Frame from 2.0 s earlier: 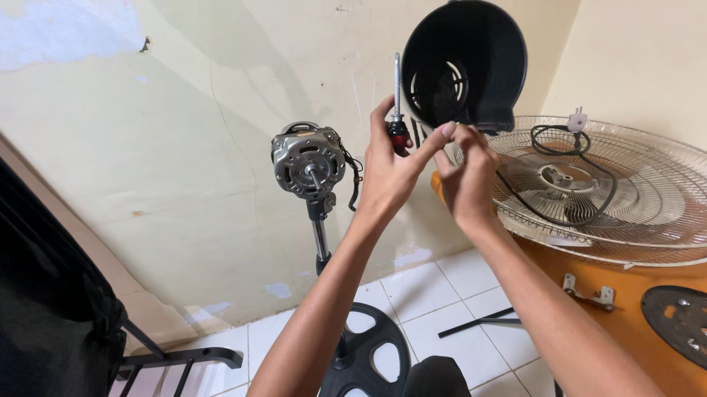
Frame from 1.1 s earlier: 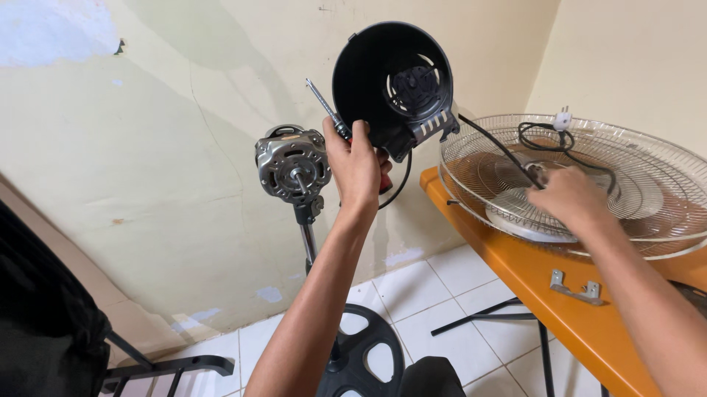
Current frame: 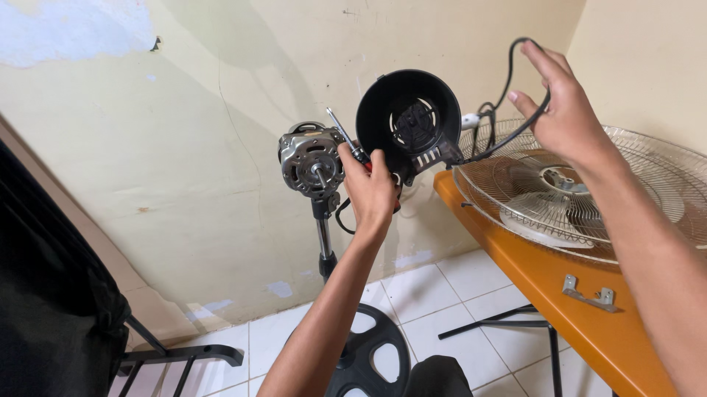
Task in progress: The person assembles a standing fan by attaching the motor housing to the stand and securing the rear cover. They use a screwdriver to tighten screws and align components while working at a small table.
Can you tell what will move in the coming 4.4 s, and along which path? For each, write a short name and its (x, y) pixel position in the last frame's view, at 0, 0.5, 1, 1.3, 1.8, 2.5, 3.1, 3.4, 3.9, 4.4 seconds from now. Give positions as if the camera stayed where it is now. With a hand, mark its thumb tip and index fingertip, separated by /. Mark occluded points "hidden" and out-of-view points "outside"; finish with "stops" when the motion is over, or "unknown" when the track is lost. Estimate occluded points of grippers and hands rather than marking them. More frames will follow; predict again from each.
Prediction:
black plastic motor cover: (409, 121) (384, 111) (310, 85) (299, 91) (308, 91) (304, 75) (298, 71) (296, 65) (301, 86) (312, 110)
screwdriver with red and black handle: (356, 150) (329, 145) (271, 138) (260, 144) (257, 136) (241, 101) (242, 96) (244, 92) (259, 112) (270, 137)
black power cord with plug: (513, 77) (470, 91) (429, 214) (398, 243) (281, 244) stops
left hand: (378, 152)/(366, 154) (351, 143)/(338, 140) (293, 128)/(284, 135) (282, 130)/(273, 137) (278, 122)/(268, 127) (259, 102)/(248, 99) (259, 100)/(246, 99) (261, 93)/(247, 95) (278, 113)/(260, 110) (285, 137)/(274, 118)
right hand: (507, 97)/(521, 41) (463, 67)/(465, 13) (431, 173)/(428, 185) (392, 219)/(404, 238) (391, 156)/(385, 150) (344, 104)/(339, 51) (337, 101)/(333, 46) (331, 97)/(331, 42) (333, 117)/(331, 68) (351, 138)/(344, 97)

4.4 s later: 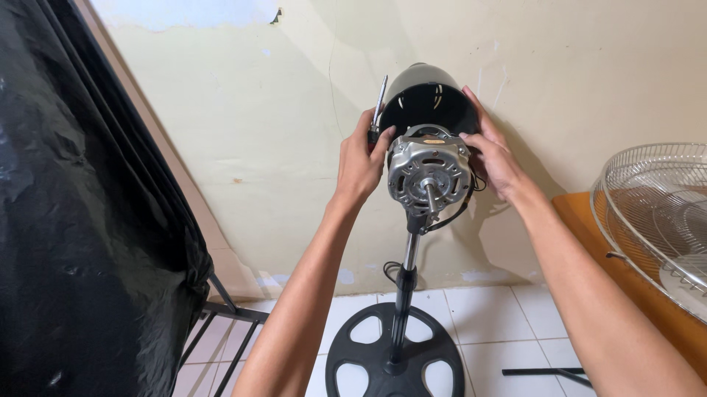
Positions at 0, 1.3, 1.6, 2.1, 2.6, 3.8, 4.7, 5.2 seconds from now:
black plastic motor cover: (428, 101) (403, 91) (392, 104) (365, 111) (365, 134) (374, 123) (395, 140) (405, 153)
screwdriver with red and black handle: (374, 126) (362, 124) (346, 129) (322, 142) (332, 167) (360, 163) (384, 199) (318, 172)
metal fan motor on stand: (429, 171) (429, 171) (429, 171) (431, 170) (436, 167) (428, 166) (442, 189) (454, 188)
left hand: (392, 129)/(382, 105) (376, 140)/(357, 86) (363, 137)/(345, 106) (342, 151)/(315, 119) (354, 176)/(319, 143) (385, 178)/(343, 133) (414, 209)/(366, 150) (371, 175)/(310, 129)
right hand: (463, 141)/(466, 91) (437, 114)/(422, 70) (415, 108)/(416, 80) (424, 157)/(435, 131) (444, 156)/(432, 128) (429, 153)/(430, 103) (419, 157)/(434, 110) (435, 167)/(438, 120)

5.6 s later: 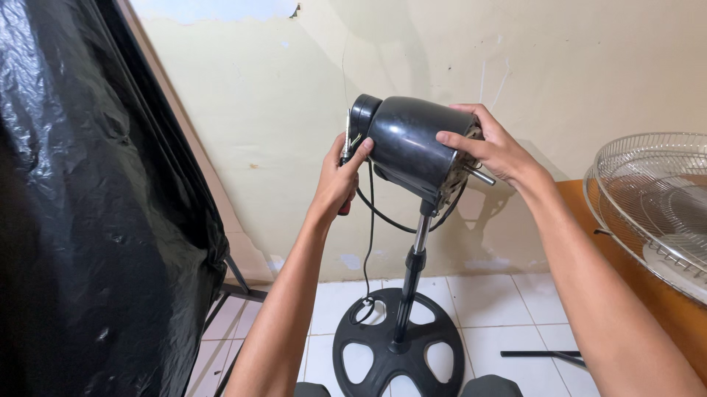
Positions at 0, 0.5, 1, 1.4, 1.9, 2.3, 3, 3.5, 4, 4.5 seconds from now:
black plastic motor cover: (415, 141) (417, 137) (436, 122) (438, 122) (437, 122) (443, 122) (443, 123) (440, 119) stops
screwdriver with red and black handle: (346, 154) (357, 142) (385, 145) (387, 146) (385, 150) (395, 135) (390, 135) (388, 133) (385, 132) (381, 142)
metal fan motor on stand: (462, 165) (451, 171) (436, 162) (437, 156) stops
left hand: (370, 142)/(363, 137) (388, 134)/(362, 112) (430, 165)/(402, 113) (417, 145)/(406, 114) (405, 144)/(404, 122) (417, 134)/(410, 120) (414, 126)/(415, 113) (406, 124)/(408, 110) (413, 122)/(406, 114) (400, 128)/(406, 112)
right hand: (442, 137)/(452, 111) (437, 130)/(461, 111) (467, 175)/(469, 137) (479, 169)/(475, 138) (493, 179)/(502, 154) (496, 172)/(496, 154) (481, 130)/(456, 161) (483, 143)/(469, 154) (482, 137)/(470, 147) (476, 154)/(478, 154)

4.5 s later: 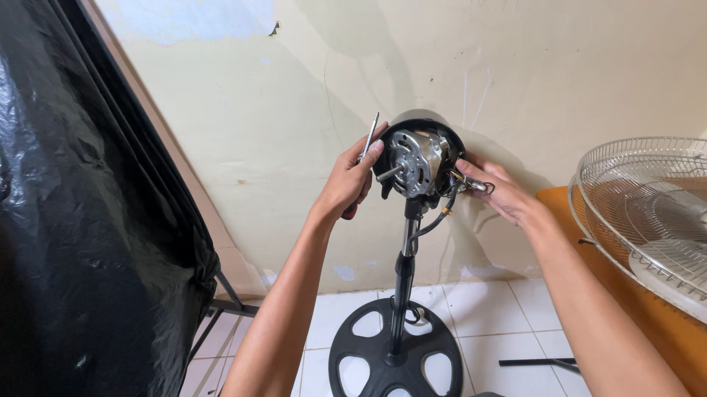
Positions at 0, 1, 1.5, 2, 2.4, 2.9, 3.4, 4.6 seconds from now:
black plastic motor cover: (421, 130) (431, 91) (469, 98) (482, 110) (504, 122) (488, 160) (479, 144) (479, 150)
screwdriver with red and black handle: (363, 157) (374, 128) (416, 105) (428, 112) (427, 127) (412, 134) (409, 140) (436, 172)
left hand: (382, 143)/(388, 126) (393, 120)/(394, 91) (413, 121)/(445, 76) (439, 121)/(463, 77) (457, 170)/(415, 132) (447, 170)/(414, 132) (438, 181)/(403, 126) (464, 188)/(437, 142)
right hand: (461, 165)/(464, 163) (479, 106)/(464, 95) (505, 104)/(474, 114) (520, 100)/(474, 109) (532, 108)/(518, 112) (510, 141)/(490, 152) (485, 127)/(502, 157) (495, 123)/(466, 141)

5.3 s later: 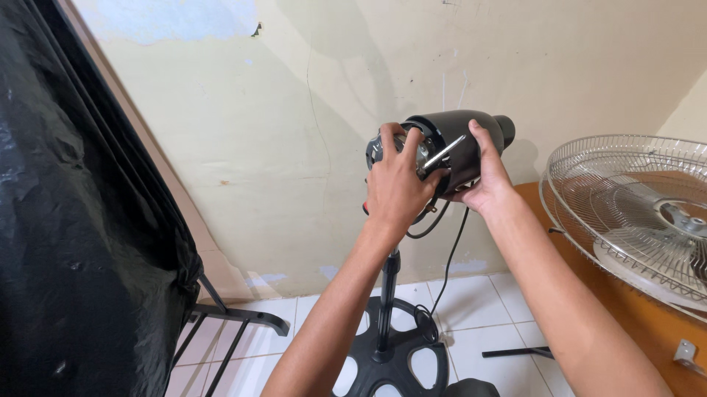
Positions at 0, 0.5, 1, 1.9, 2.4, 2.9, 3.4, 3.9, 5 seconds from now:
black plastic motor cover: (460, 146) (459, 140) (452, 137) (442, 129) (469, 147) (457, 140) (465, 150) stops
screwdriver with red and black handle: (428, 164) (383, 142) (381, 161) (379, 166) (372, 166) (373, 164) (376, 167) stops
metal fan motor on stand: (400, 157) (401, 154) (405, 163) (407, 162) (407, 162) (409, 161) (409, 161) stops
left hand: (441, 174)/(421, 137) (413, 178)/(371, 125) (416, 186)/(385, 138) (405, 171)/(387, 133) (400, 171)/(385, 133) (399, 169)/(384, 132) (401, 170)/(385, 133) stops
right hand: (477, 120)/(454, 138) (465, 116)/(474, 143) (459, 115)/(482, 142) (462, 106)/(440, 124) (485, 117)/(468, 141) (463, 116)/(444, 141) (469, 125)/(454, 148) (481, 125)/(454, 150) (478, 130)/(455, 154)

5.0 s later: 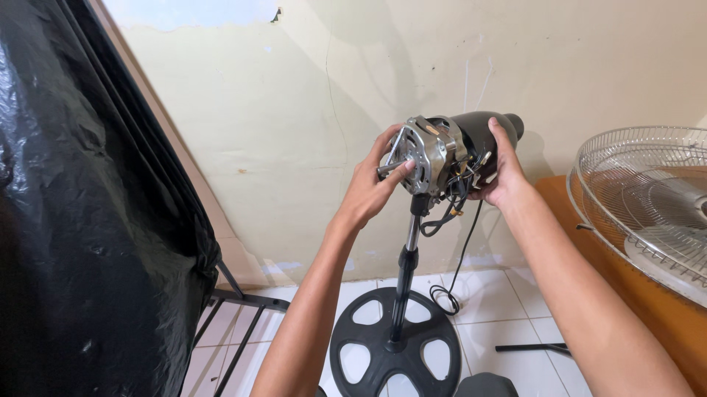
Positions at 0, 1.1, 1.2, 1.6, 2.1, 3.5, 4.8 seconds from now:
black plastic motor cover: (482, 141) (506, 154) (502, 157) (506, 156) (500, 156) (510, 131) (500, 166)
screwdriver with red and black handle: (392, 157) (401, 133) (383, 128) (389, 129) (461, 191) (358, 151) (400, 157)
metal fan motor on stand: (428, 154) (394, 138) (392, 135) (411, 139) (396, 141) (397, 138) (403, 129)
left hand: (415, 163)/(403, 126) (405, 152)/(399, 116) (385, 148)/(387, 108) (391, 147)/(396, 118) (490, 198)/(473, 180) (402, 165)/(377, 132) (419, 167)/(415, 154)
right hand: (496, 118)/(471, 143) (530, 131)/(504, 147) (531, 131)/(501, 149) (532, 130)/(505, 147) (526, 136)/(500, 156) (561, 135)/(586, 111) (558, 177)/(542, 163)

